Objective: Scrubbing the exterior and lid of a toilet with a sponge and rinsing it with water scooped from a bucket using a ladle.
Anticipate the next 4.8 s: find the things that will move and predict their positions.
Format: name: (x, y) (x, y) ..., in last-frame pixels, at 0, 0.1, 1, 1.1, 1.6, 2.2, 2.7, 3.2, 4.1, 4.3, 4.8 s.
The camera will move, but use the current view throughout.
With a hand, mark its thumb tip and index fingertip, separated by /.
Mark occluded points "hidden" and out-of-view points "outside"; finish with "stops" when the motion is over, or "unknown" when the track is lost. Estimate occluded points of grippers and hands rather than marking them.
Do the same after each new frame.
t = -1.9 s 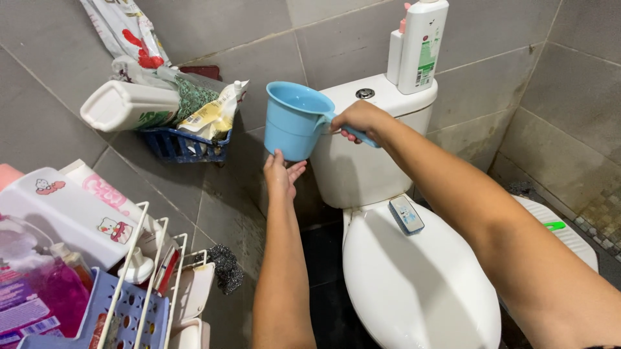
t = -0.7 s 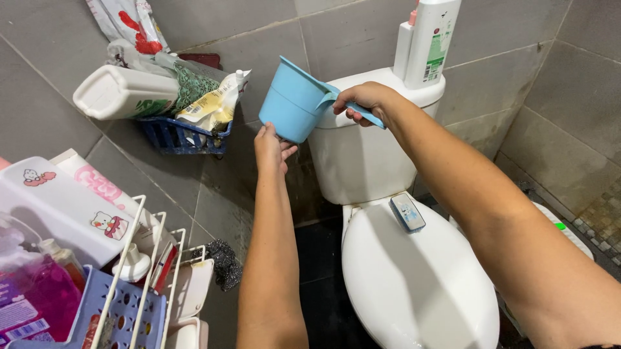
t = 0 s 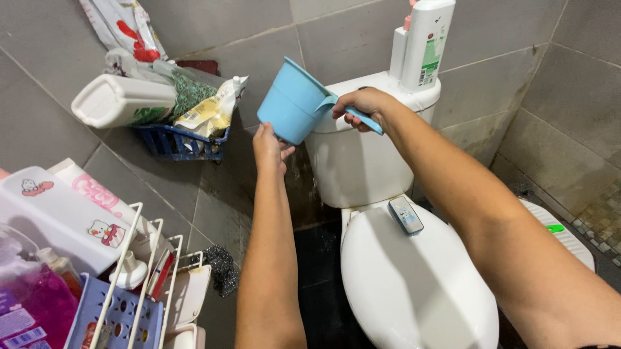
light blue plastic water ladle: (295, 102) (296, 103) (297, 93) (297, 94) (294, 97) (345, 151) (432, 170) (446, 164) (459, 155) (457, 153) (439, 182)
small blue-grey rectangular scrubbing sponge: (406, 216) (406, 216) (406, 216) (406, 216) (406, 216) (406, 216) (406, 216) (401, 206) (410, 201) (416, 202) (405, 199)
left hand: (265, 123)/(268, 119) (267, 124)/(268, 118) (267, 110)/(261, 106) (267, 111)/(260, 106) (269, 115)/(257, 111) (325, 189)/(318, 187) (403, 226)/(402, 224) (393, 212)/(404, 215) (401, 209)/(401, 202) (413, 214)/(410, 206) (410, 220)/(390, 195)
right hand: (335, 109)/(335, 115) (334, 110)/(335, 115) (332, 107)/(332, 115) (331, 106)/(332, 115) (328, 107)/(329, 116) (372, 187)/(375, 187) (414, 217)/(417, 207) (408, 197)/(414, 191) (415, 187)/(417, 187) (423, 191)/(426, 188) (426, 226)/(429, 215)

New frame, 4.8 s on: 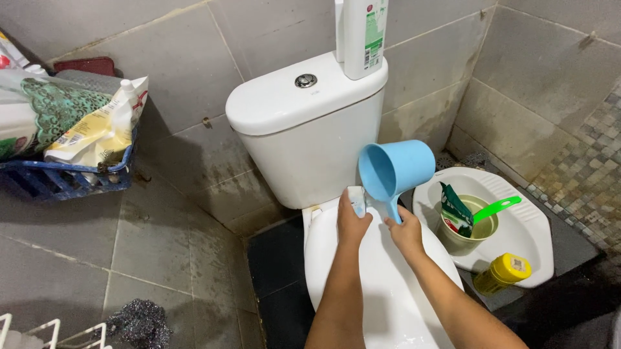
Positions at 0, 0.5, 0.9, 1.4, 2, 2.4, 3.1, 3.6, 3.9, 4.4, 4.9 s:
light blue plastic water ladle: (395, 170) (382, 170) (380, 172) (390, 170) outside outside outside outside outside outside outside
small blue-grey rectangular scrubbing sponge: (357, 201) (354, 203) (348, 203) (329, 207) (332, 218) (345, 222) (364, 222) stops
left hand: (369, 214)/(346, 188) (365, 215)/(344, 190) (356, 217)/(338, 196) (339, 220)/(317, 203) (338, 230)/(316, 216) (347, 237)/(328, 220) (530, 267)/(526, 229) outside outside (572, 277)/(583, 244) (465, 223)/(459, 197)
right hand: (386, 219)/(388, 207) (376, 222)/(377, 207) (379, 227)/(379, 206) (398, 228)/(395, 206) (604, 273)/(612, 269) outside outside outside outside outside outside

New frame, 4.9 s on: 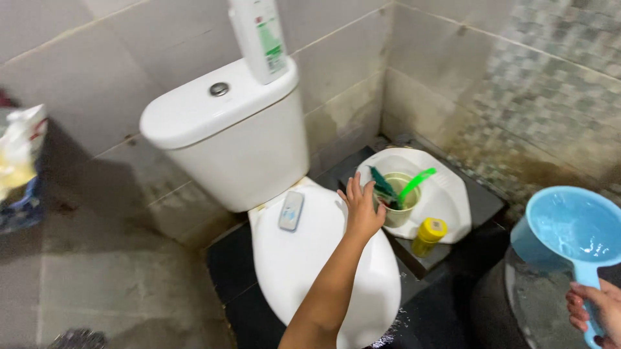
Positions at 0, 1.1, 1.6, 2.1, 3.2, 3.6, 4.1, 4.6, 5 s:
light blue plastic water ladle: (571, 231) (301, 192) (292, 178) (297, 167) (312, 158) (326, 150) (322, 148) (326, 169) (321, 175)
small blue-grey rectangular scrubbing sponge: (291, 210) (272, 199) (259, 196) (228, 207) (226, 212) (224, 214) (225, 214) (239, 214) (263, 212)
left hand: (382, 206)/(374, 183) (285, 213)/(267, 195) (277, 208)/(257, 193) (245, 216)/(224, 208) (245, 221)/(223, 211) (243, 222)/(221, 213) (245, 222)/(224, 211) (260, 223)/(241, 207) (281, 224)/(263, 206)
right hand: (572, 286)/(576, 298) (316, 218)/(319, 222) (301, 206)/(304, 209) (303, 194)/(306, 200) (313, 188)/(314, 194) (322, 184)/(326, 182) (326, 176)/(330, 179) (346, 190)/(348, 193) (338, 210)/(341, 205)

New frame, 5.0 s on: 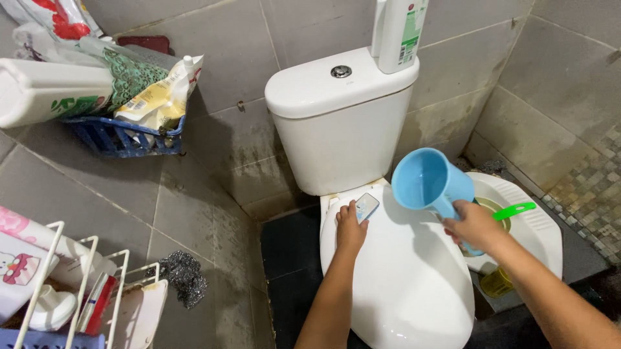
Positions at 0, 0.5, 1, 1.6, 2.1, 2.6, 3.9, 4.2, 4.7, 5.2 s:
light blue plastic water ladle: (431, 183) (395, 177) (309, 135) (251, 76) (256, 65) (262, 57) (501, 154) (583, 190) outside outside
small blue-grey rectangular scrubbing sponge: (365, 207) (372, 219) (358, 211) stops
left hand: (368, 223)/(352, 201) (366, 203)/(353, 191) (276, 168)/(288, 160) (204, 99)/(217, 93) (208, 75)/(223, 73) (224, 59)/(224, 55) (340, 166)/(341, 165) (464, 185)/(464, 181) outside outside
right hand: (444, 223)/(446, 219) (439, 212)/(439, 213) (356, 165)/(357, 163) (304, 81)/(300, 92) (311, 79)/(300, 90) (320, 81)/(303, 92) (530, 221)/(526, 206) (599, 260)/(598, 248) outside outside

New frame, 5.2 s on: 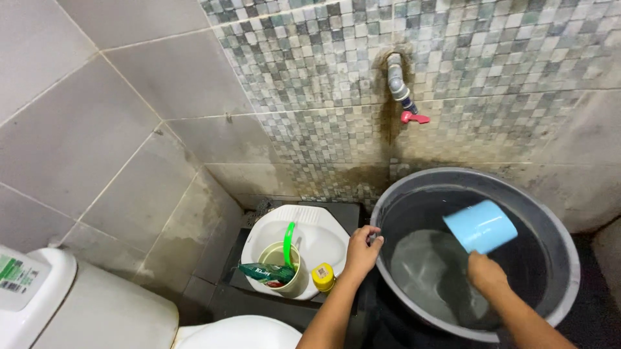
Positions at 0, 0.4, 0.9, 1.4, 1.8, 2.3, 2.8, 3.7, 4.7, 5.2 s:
light blue plastic water ladle: (480, 228) (441, 251) (417, 212) (267, 275) outside outside outside outside outside (166, 343)
left hand: (381, 238)/(377, 231) (363, 246)/(358, 239) (312, 236)/(307, 229) (219, 277)/(224, 269) (130, 338)/(153, 323) outside/(71, 339) outside/(73, 346) outside outside outside
right hand: (473, 266)/(472, 261) (448, 272)/(448, 273) (443, 237)/(443, 238) (310, 271)/(317, 272) (175, 329)/(184, 333) outside outside outside outside outside

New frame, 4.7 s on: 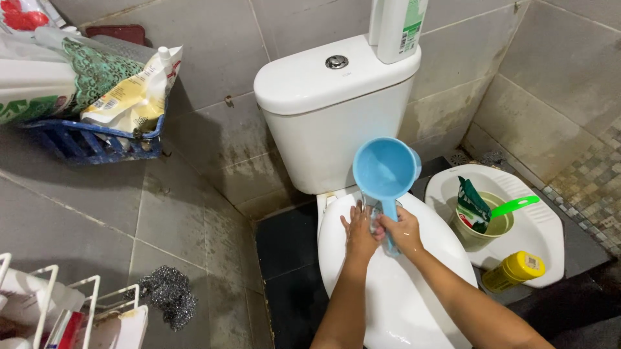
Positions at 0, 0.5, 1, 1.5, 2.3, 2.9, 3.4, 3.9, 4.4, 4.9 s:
light blue plastic water ladle: (386, 171) (407, 174) (404, 172) (412, 169) (413, 171) (414, 167) (547, 185) outside outside outside
small blue-grey rectangular scrubbing sponge: (375, 219) (383, 215) (376, 209) (366, 210) (370, 215) (359, 227) (381, 227) stops
left hand: (381, 231)/(368, 204) (388, 229)/(372, 205) (379, 225)/(363, 200) (368, 226)/(353, 203) (372, 232)/(355, 207) (394, 219)/(387, 202) (487, 231)/(485, 218) (571, 293)/(575, 279) (561, 299)/(566, 286) (537, 289)/(538, 275)
right hand: (381, 216)/(380, 216) (399, 218)/(401, 220) (395, 217)/(398, 219) (403, 217)/(405, 220) (409, 225)/(414, 224) (424, 227)/(428, 224) (525, 256)/(532, 252) outside (617, 339)/(602, 333) (583, 312)/(567, 309)

